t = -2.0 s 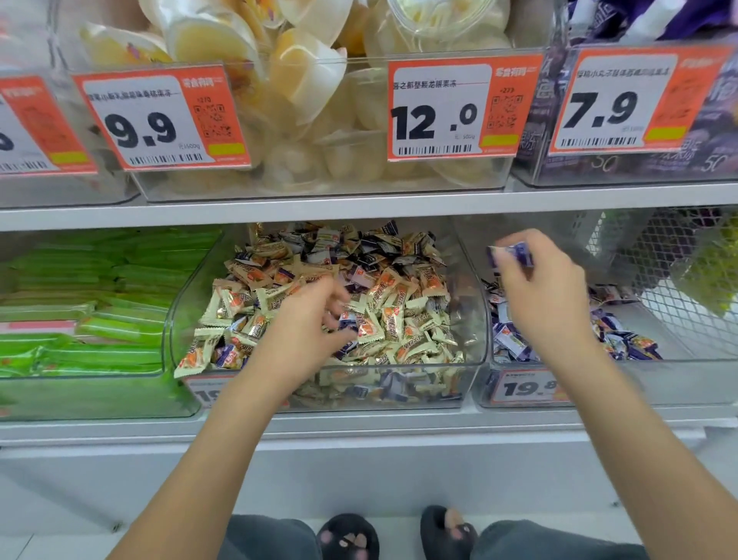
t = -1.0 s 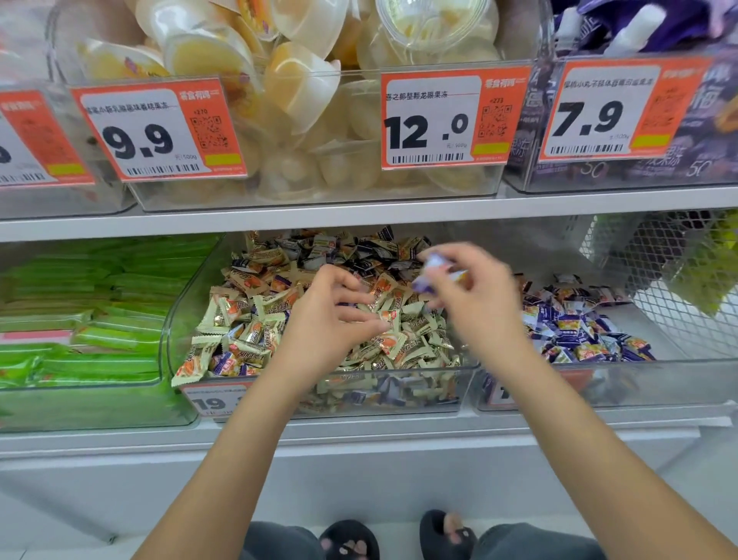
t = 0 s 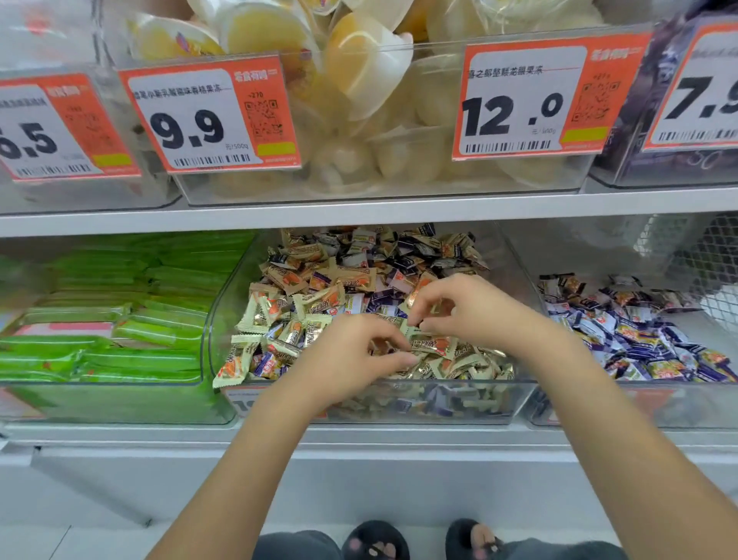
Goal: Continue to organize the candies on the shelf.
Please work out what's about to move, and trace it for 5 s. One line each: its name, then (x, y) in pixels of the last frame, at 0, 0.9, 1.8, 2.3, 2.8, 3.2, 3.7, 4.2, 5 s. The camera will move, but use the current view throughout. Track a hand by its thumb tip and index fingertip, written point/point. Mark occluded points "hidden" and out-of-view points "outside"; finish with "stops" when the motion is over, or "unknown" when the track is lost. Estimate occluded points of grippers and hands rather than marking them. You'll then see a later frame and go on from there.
purple and white wrapped candy: hidden hidden (413, 362) (504, 283) hidden hidden hidden hidden hidden
purple and white wrapped candy: hidden hidden hidden hidden hidden hidden (452, 390) (502, 324) hidden
left hand: (419, 359)/(414, 359) (395, 371)/(405, 339) (382, 364)/(407, 348) (399, 340)/(403, 337) (410, 358)/(420, 346) (429, 364)/(453, 389) (465, 402)/(468, 387) (524, 345)/(508, 310) (438, 364)/(444, 370)
right hand: (412, 326)/(404, 326) (415, 341)/(418, 369) (378, 378)/(383, 389) (470, 270)/(473, 289) (616, 276)/(594, 269) (555, 285)/(525, 290) (569, 279)/(531, 283) (511, 325)/(506, 300) (564, 288)/(564, 268)

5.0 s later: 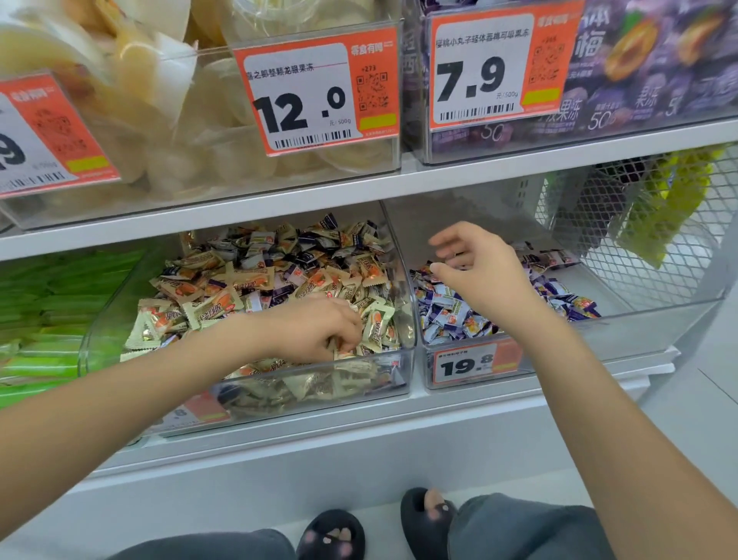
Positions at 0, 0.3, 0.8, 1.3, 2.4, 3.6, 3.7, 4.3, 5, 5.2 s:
purple and white wrapped candy: hidden hidden hidden hidden hidden (364, 302) (372, 314) (332, 313) (405, 244) hidden
cream and orange wrapped candy: hidden hidden hidden hidden hidden hidden hidden (324, 280) (269, 293) hidden
left hand: (338, 349)/(343, 353) (307, 347)/(327, 362) (364, 382)/(376, 359) (325, 356)/(287, 354) (391, 378)/(379, 367) (370, 318)/(347, 322) (369, 321)/(359, 318) (338, 277)/(344, 258) (290, 290)/(275, 237) (343, 321)/(351, 290)
right hand: (431, 261)/(429, 243) (438, 256)/(434, 240) (428, 259)/(427, 236) (426, 263)/(421, 244) (427, 276)/(420, 253) (396, 269)/(380, 264) (394, 271)/(377, 266) (319, 322)/(333, 272) (391, 254)/(408, 239) (434, 264)/(455, 241)

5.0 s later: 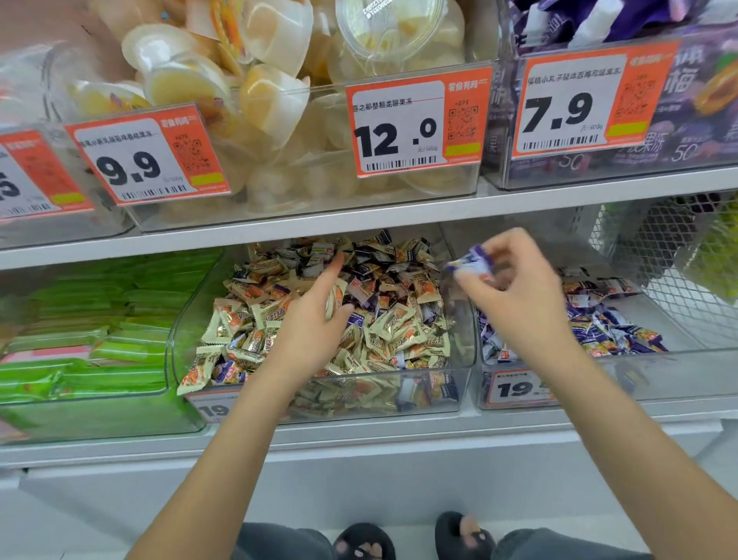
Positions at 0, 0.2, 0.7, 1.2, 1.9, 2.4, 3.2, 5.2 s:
purple and white wrapped candy: hidden hidden hidden (425, 355) (517, 266) hidden hidden hidden
left hand: (353, 299)/(343, 249) (401, 333)/(410, 304) (459, 377)/(448, 355) (431, 381)/(428, 365) (532, 292)/(525, 263) (425, 376)/(440, 361) (411, 382)/(409, 376) (412, 378)/(436, 371)
right hand: (457, 272)/(475, 258) (494, 285)/(516, 263) (476, 279)/(494, 257) (481, 278)/(492, 262) (534, 268)/(528, 246) (560, 275)/(527, 260) (537, 280)/(509, 266) (536, 280)/(523, 265)

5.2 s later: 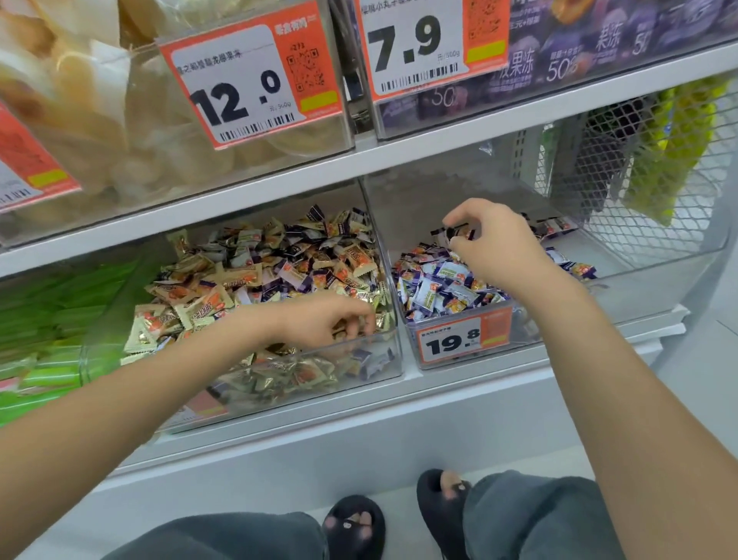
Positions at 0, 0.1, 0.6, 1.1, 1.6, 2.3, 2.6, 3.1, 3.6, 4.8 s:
purple and white wrapped candy: (374, 361) (374, 361) (368, 342) (363, 322) hidden hidden hidden hidden hidden hidden
purple and white wrapped candy: hidden hidden hidden hidden hidden (284, 305) (288, 301) (289, 315) (282, 259) hidden
right hand: (456, 232)/(442, 218) (455, 231)/(441, 217) (454, 249)/(443, 225) (451, 247)/(436, 229) (497, 213)/(470, 206) (310, 290)/(288, 270) (295, 311)/(286, 293) (288, 328)/(266, 301) (282, 261)/(287, 243) (300, 280)/(275, 250)

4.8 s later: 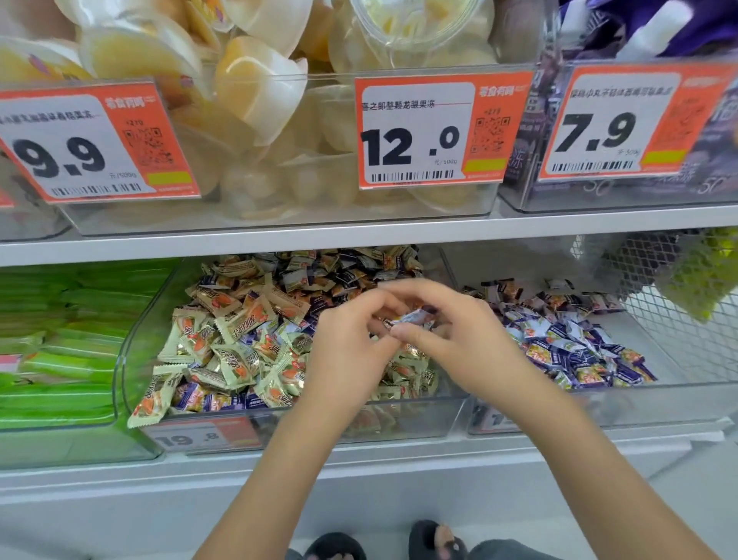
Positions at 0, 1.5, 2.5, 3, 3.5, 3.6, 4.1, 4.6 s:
purple and white wrapped candy: hidden (285, 324) (344, 301) (465, 294) hidden hidden hidden hidden
purple and white wrapped candy: hidden (320, 330) (377, 286) (483, 274) hidden hidden hidden hidden
left hand: (407, 327)/(412, 315) (289, 323)/(299, 308) (363, 299)/(366, 298) (484, 289)/(486, 295) (507, 320)/(534, 280) (471, 311)/(500, 294) (395, 342)/(394, 305) (406, 352)/(402, 326)
right hand: (386, 328)/(370, 292) (310, 337)/(301, 297) (378, 256)/(374, 256) (497, 256)/(476, 268) (569, 268)/(540, 274) (558, 272)/(536, 265) (511, 270)/(494, 255) (486, 260)/(472, 257)

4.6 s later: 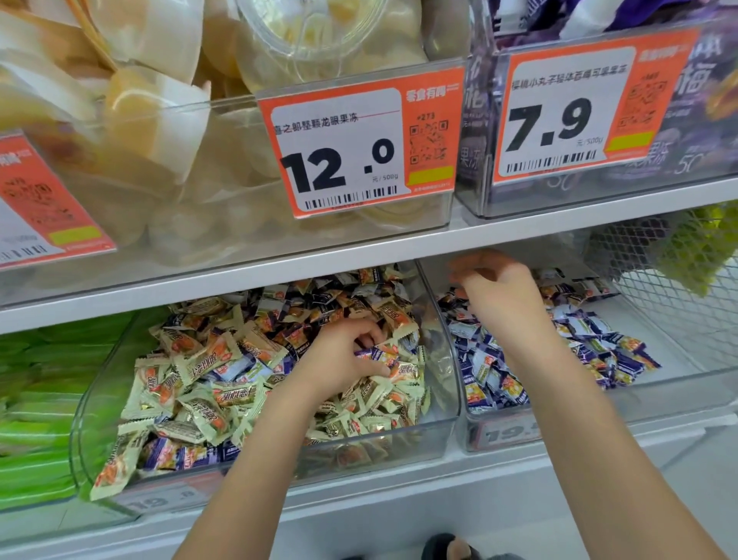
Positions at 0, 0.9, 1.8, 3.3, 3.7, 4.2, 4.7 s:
purple and white wrapped candy: (369, 353) (363, 327) hidden hidden hidden hidden hidden
purple and white wrapped candy: hidden hidden hidden (410, 344) (397, 318) (436, 311) hidden
left hand: (391, 370)/(385, 343) (359, 323)/(352, 318) (403, 363)/(410, 347) (422, 352)/(415, 328) (407, 325)/(393, 299) (426, 328)/(387, 291) (335, 350)/(339, 322)
right hand: (460, 266)/(445, 265) (379, 301)/(385, 302) (474, 288)/(478, 267) (472, 280)/(460, 265) (451, 282)/(445, 268) (424, 299)/(421, 281) (436, 279)/(421, 269)

